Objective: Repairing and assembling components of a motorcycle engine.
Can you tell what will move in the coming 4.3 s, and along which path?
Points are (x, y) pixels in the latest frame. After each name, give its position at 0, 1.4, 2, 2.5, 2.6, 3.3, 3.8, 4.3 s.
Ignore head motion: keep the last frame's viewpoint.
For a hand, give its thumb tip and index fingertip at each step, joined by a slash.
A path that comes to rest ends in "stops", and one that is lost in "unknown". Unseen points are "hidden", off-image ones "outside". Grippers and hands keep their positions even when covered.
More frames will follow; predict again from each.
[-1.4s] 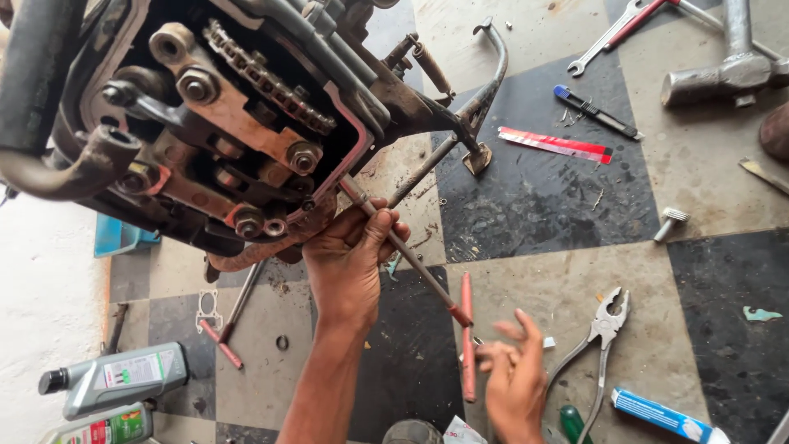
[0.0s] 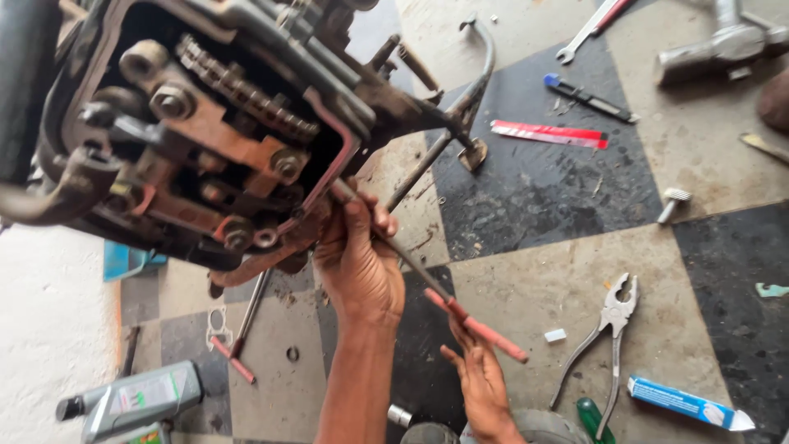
red-handled T socket wrench: (413, 265) (422, 284) (413, 286) (420, 280) (418, 279) (433, 275) (433, 281) (423, 273)
left hand: (355, 205)/(354, 189) (363, 209)/(345, 190) (350, 206)/(338, 200) (351, 204)/(334, 190) (353, 204)/(334, 191) (360, 202)/(341, 188) (359, 206)/(346, 177) (368, 205)/(353, 183)
right hand: (466, 347)/(462, 317) (499, 307)/(460, 335) (483, 311)/(464, 310) (504, 313)/(455, 335) (499, 324)/(469, 322) (504, 302)/(463, 309) (495, 333)/(496, 315) (489, 310)/(471, 305)

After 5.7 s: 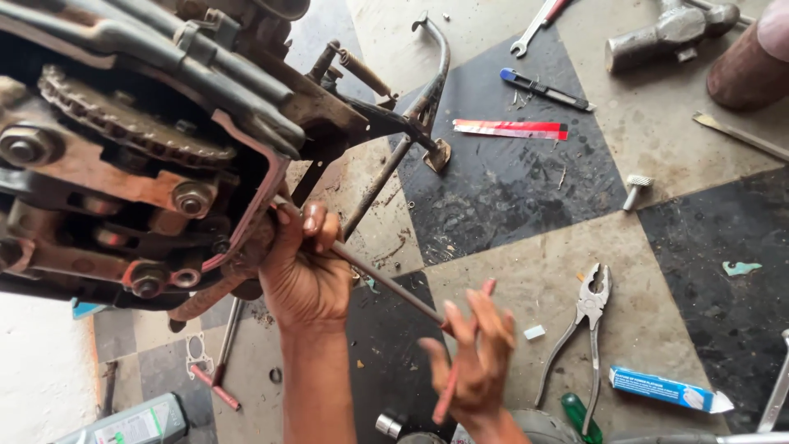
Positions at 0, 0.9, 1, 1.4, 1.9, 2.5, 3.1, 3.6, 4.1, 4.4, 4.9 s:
left hand: (289, 213)/(274, 204) (299, 219)/(282, 184) (298, 222)/(281, 183) (296, 225)/(280, 184) (290, 218)/(302, 220) (293, 229)/(302, 222) (303, 225)/(297, 207) (305, 229)/(299, 214) (309, 230)/(294, 200) (308, 226)/(291, 199) (303, 225)/(286, 191)
right hand: (460, 313)/(459, 300) (464, 302)/(435, 314) (475, 296)/(437, 310) (433, 323)/(436, 313) (473, 321)/(482, 291) (465, 296)/(415, 341) (471, 316)/(445, 329) (426, 331)/(438, 303) (458, 296)/(459, 300) (439, 273)/(449, 304) (427, 281)/(441, 317)

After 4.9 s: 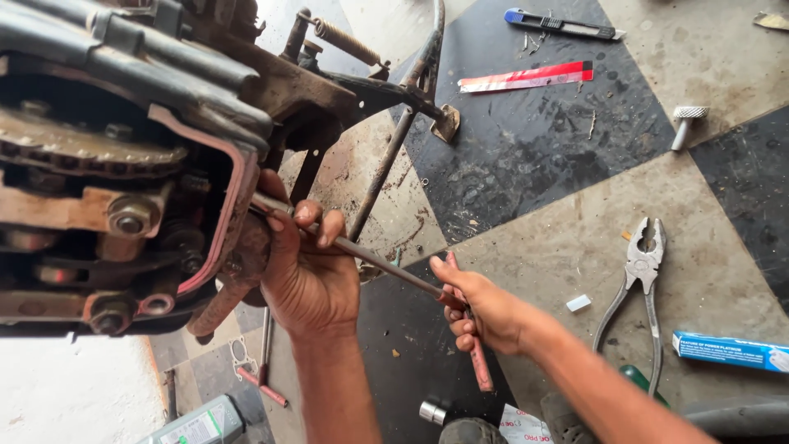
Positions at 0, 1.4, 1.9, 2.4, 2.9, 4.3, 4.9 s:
red-handled T socket wrench: (382, 264) (355, 260) (341, 290) (360, 309) (331, 285) (349, 312) (337, 272)
left hand: (272, 223)/(251, 186) (225, 219)/(230, 199) (223, 228)/(232, 223) (236, 226)/(245, 223) (198, 241)/(220, 219) (235, 215)/(242, 206) (229, 217)/(232, 201)
right hand: (433, 262)/(454, 299) (440, 303)/(432, 258) (400, 313)/(375, 298) (386, 314)/(388, 293) (397, 309)/(406, 294) (393, 312)/(375, 284) (413, 312)/(379, 287)

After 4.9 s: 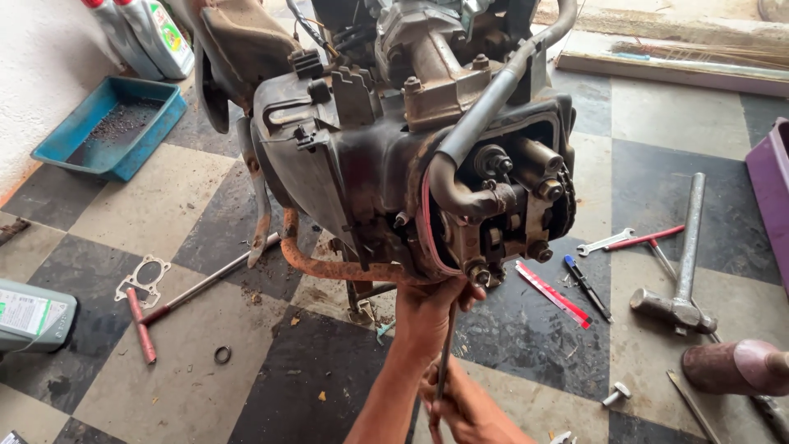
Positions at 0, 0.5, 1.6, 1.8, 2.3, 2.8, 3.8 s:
red-handled T socket wrench: (446, 345) (446, 352) (446, 366) (451, 354) (457, 352) (488, 277) (431, 356)
left hand: (466, 277)/(463, 266) (481, 285)/(464, 259) (478, 278)/(454, 241) (478, 277)/(454, 242) (476, 264)/(473, 260) (500, 290)/(484, 264) (460, 278)/(466, 264)
right hand: (433, 404)/(424, 368) (434, 393)/(425, 372) (445, 365)/(448, 358) (449, 360)/(446, 354) (445, 343)/(446, 329) (466, 361)/(465, 336) (427, 372)/(420, 344)

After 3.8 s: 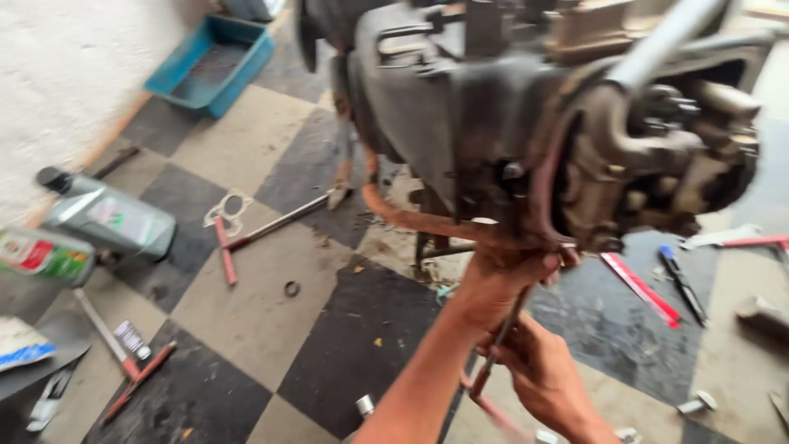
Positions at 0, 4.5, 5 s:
left hand: (552, 255)/(561, 241) outside outside

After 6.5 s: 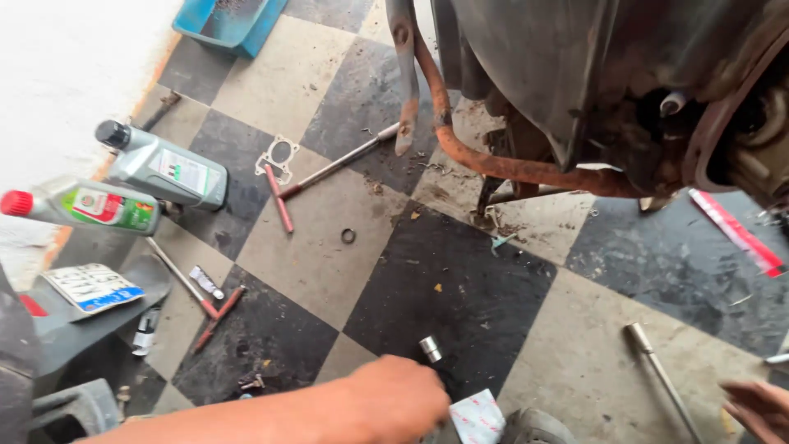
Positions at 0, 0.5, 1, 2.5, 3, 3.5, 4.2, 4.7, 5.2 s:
T socket wrench with worn red handle: (185, 281) hidden hidden (192, 305) (367, 346) (681, 419) outside outside (742, 375)
small metal bolt: hidden hidden (553, 318) hidden hidden hidden outside (780, 299) hidden
left hand: (421, 423)/(422, 421) (416, 237)/(411, 237) (537, 320)/(556, 319) (215, 328)/(199, 355) unknown
right hand: (725, 394)/(724, 378) outside outside unknown

